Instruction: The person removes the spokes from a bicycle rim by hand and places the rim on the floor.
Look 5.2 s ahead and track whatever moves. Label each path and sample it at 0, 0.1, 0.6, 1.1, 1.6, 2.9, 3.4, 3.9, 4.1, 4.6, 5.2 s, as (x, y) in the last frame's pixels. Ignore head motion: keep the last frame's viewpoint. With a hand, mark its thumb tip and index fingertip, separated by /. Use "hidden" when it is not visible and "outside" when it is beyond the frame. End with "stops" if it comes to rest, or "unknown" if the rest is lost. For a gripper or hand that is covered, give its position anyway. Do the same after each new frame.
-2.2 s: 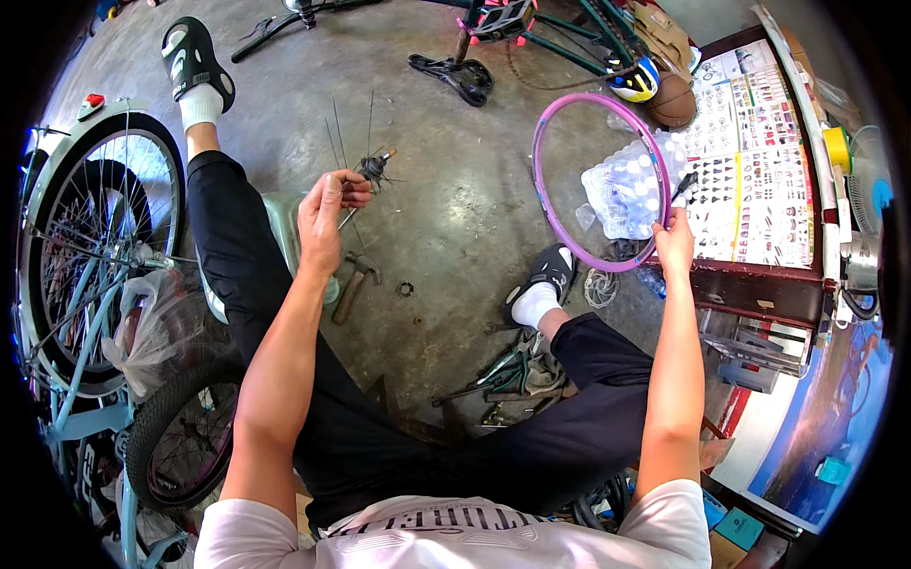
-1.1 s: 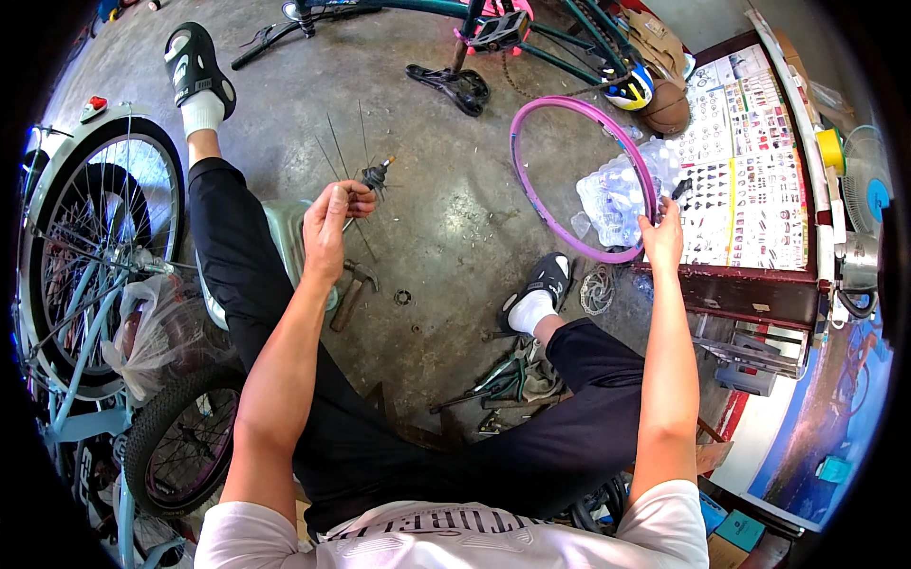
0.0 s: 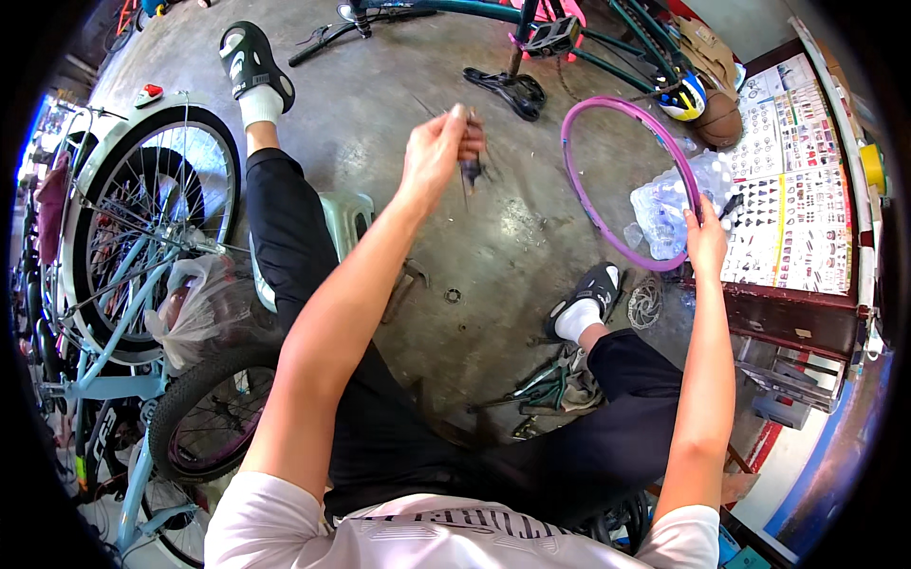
purple bicycle rim: (632, 184) (631, 183) (634, 185) (628, 183) (539, 185) (466, 189) stops
black wheel hub with spokes: (471, 166) (470, 156) (447, 114) (473, 183) stops
left hand: (460, 108)/(478, 124) (457, 91)/(474, 108) (475, 140)/(474, 146) (500, 251)/(494, 241) (449, 235)/(446, 237) (403, 199)/(387, 202) (398, 174)/(375, 172) (375, 147)/(370, 144) (394, 156)/(393, 153) (407, 263)/(404, 247) (399, 278)/(393, 267)
right hand: (687, 211)/(698, 194) (687, 212)/(698, 195) (691, 214)/(701, 198) (680, 207)/(691, 189) (494, 205)/(517, 203) (571, 300)/(574, 267) (567, 306)/(566, 273) (558, 294)/(557, 261) (546, 290)/(546, 256) (542, 272)/(540, 236) (538, 285)/(534, 249)

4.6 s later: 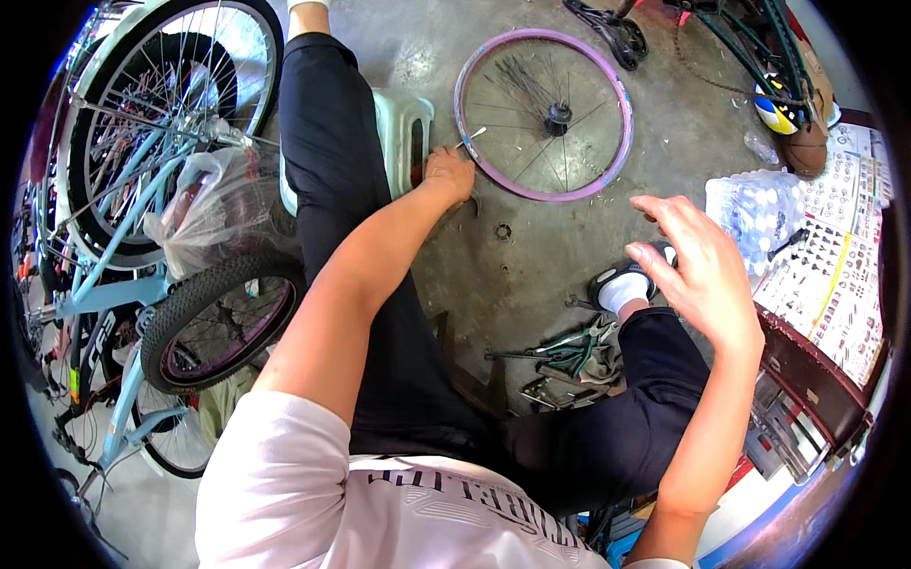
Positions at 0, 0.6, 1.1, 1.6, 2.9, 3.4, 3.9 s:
left hand: (461, 186)/(461, 167) (449, 200)/(444, 186) (463, 224)/(462, 221) (457, 222)/(455, 217) (541, 225)/(539, 216) (502, 237)/(500, 232) (573, 216)/(571, 213)
right hand: (637, 253)/(645, 209) (627, 265)/(633, 222) (634, 280)/(642, 236) (654, 288)/(666, 246) (692, 304)/(703, 265) (691, 320)/(705, 280) (705, 318)/(717, 278)

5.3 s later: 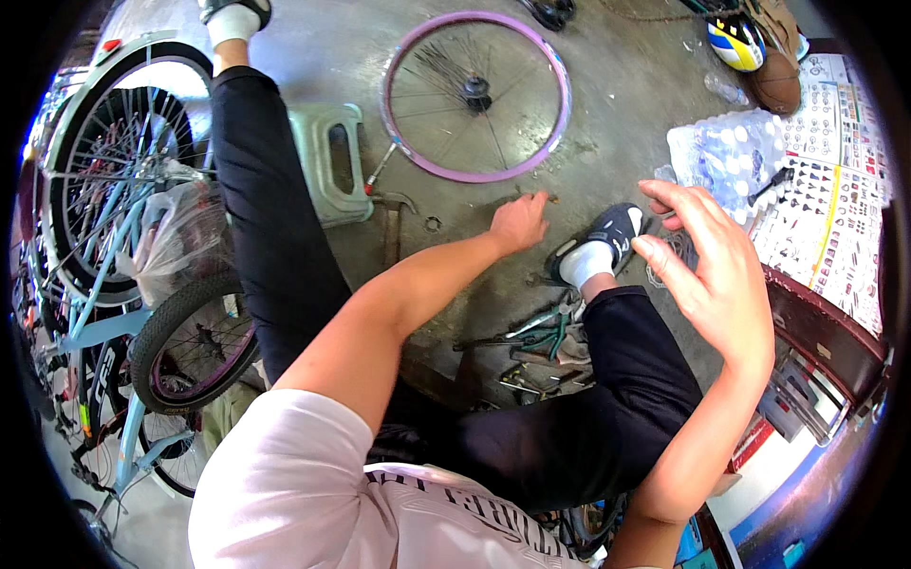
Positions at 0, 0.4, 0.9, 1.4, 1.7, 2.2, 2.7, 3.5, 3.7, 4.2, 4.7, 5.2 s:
black wheel hub with spokes: (475, 94) (475, 94) (475, 94) (475, 94) (475, 94) (475, 94) (475, 94) (480, 92) (482, 93) (487, 75) (482, 85) (448, 81)
left hand: (543, 223)/(540, 206) (447, 212)/(442, 195) (428, 153)/(427, 142) (391, 187)/(394, 175) (409, 186)/(409, 177) (427, 160)/(428, 155) (414, 114)/(413, 95) (407, 111)/(401, 92) (407, 111)/(401, 94) (408, 121)/(405, 102) (411, 133)/(402, 117) (396, 117)/(387, 101)
right hand: (644, 245)/(654, 194) (614, 206)/(623, 169) (773, 376)/(786, 346) (601, 293)/(599, 285) (568, 259)/(569, 252) (513, 149)/(518, 146) (488, 128)/(503, 135) (496, 131)/(502, 133) (499, 133)/(503, 134) (509, 117)/(508, 120) (521, 127)/(525, 126) (454, 32)/(455, 25)

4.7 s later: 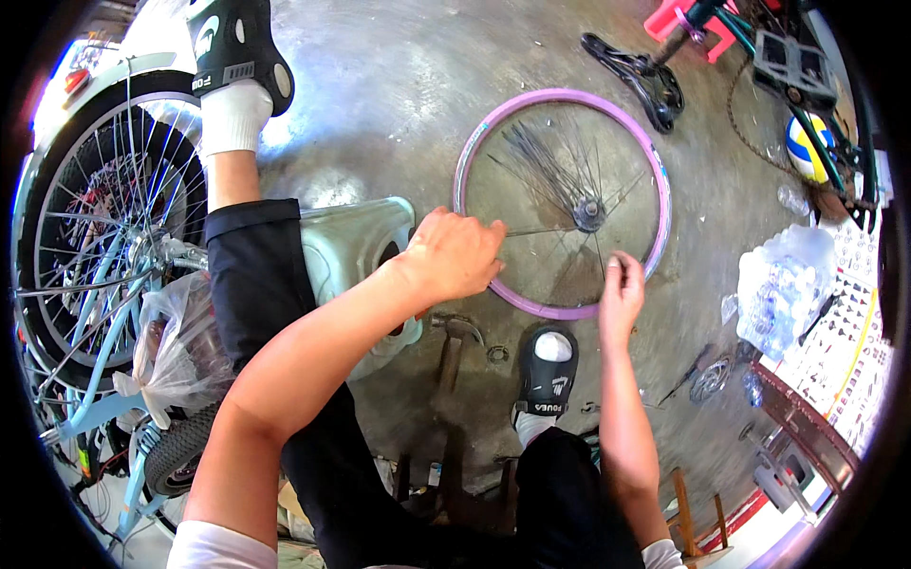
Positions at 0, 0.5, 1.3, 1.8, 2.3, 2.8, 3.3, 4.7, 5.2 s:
black wheel hub with spokes: (588, 212) (580, 244) stops
left hand: (496, 266)/(485, 239) (482, 245)/(470, 219) (471, 232)/(461, 208) (479, 221)/(466, 198) (482, 227)/(470, 202) (476, 229)/(466, 203) (480, 227)/(470, 203) (471, 250)/(475, 217) (474, 257)/(474, 227)
right hand: (613, 260)/(615, 255) (552, 119)/(553, 109) (555, 127)/(559, 122) (564, 127)/(566, 116) (538, 87)/(542, 82) (538, 68)/(541, 64) (553, 61)/(555, 57) (649, 301)/(651, 297) (619, 264)/(632, 254)

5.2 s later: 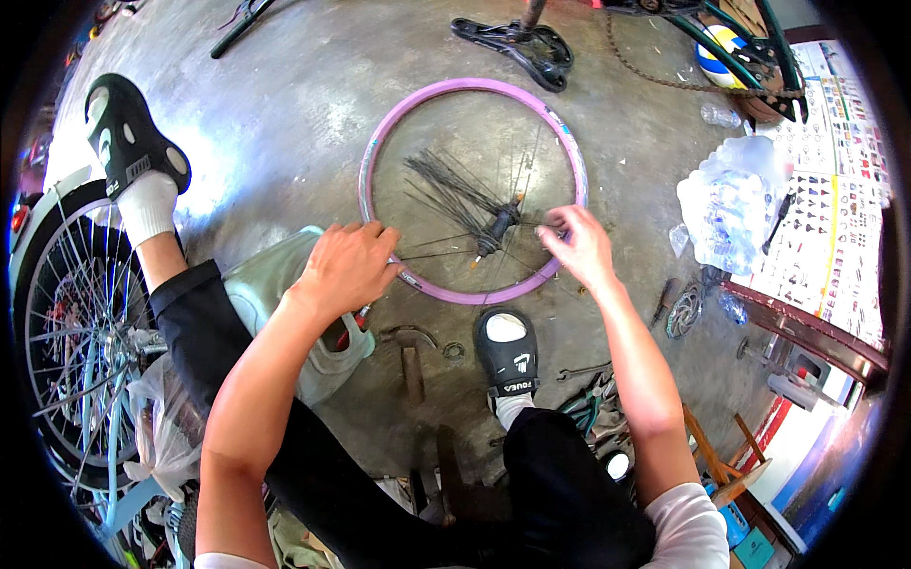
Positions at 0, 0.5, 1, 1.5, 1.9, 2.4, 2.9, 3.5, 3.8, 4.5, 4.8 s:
black wheel hub with spokes: (498, 228) (498, 228) (492, 221) (498, 215) (496, 216) (500, 196) (504, 183) stops
right hand: (544, 232)/(555, 219) (485, 288)/(502, 286) (530, 239)/(526, 254) (559, 174)/(548, 181) (516, 214)/(516, 230) (499, 189)/(513, 208) (544, 204)/(559, 195) (592, 180)/(601, 168) (594, 169)/(609, 147) (546, 263)/(544, 278) (561, 259)/(555, 270)

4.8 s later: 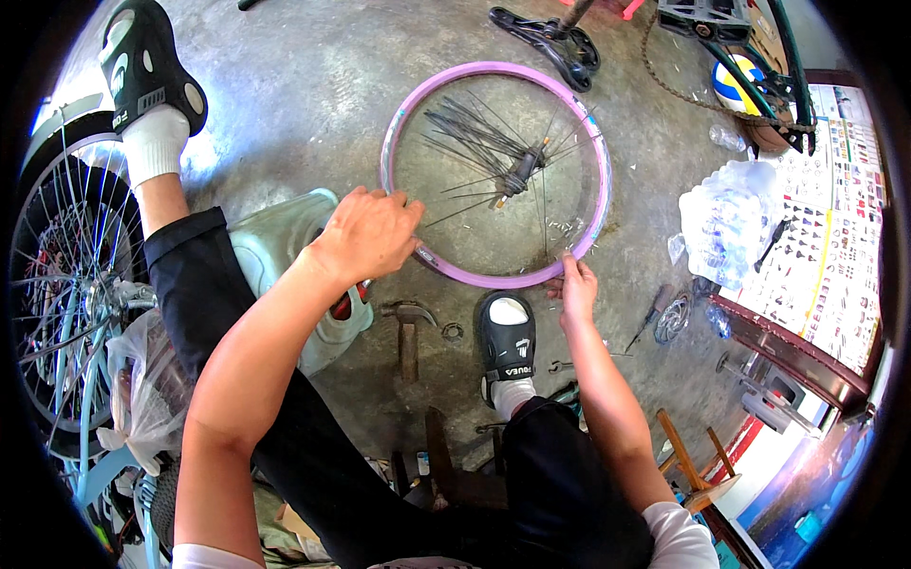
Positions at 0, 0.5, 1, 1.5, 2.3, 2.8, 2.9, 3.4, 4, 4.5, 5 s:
purple bicycle rim: (495, 174) (501, 172) (611, 201) (645, 166) (660, 118) stops
left hand: (410, 243)/(404, 217) (392, 161)/(372, 119) (449, 187)/(430, 102) (426, 217)/(424, 165) (421, 235)/(424, 191) (427, 248)/(431, 215) (426, 250)/(429, 217) (430, 257)/(435, 222) (432, 265)/(436, 228) (433, 273)/(439, 236) (433, 274)/(437, 236)
right hand: (567, 251)/(559, 262) (618, 238)/(596, 242) (707, 303)/(691, 307) (672, 264)/(654, 250) (680, 186)/(665, 185) (633, 192)/(655, 187) (624, 185)/(651, 176) (622, 198)/(646, 176) (617, 199)/(641, 172) (606, 195)/(619, 162) (611, 192)/(625, 157)

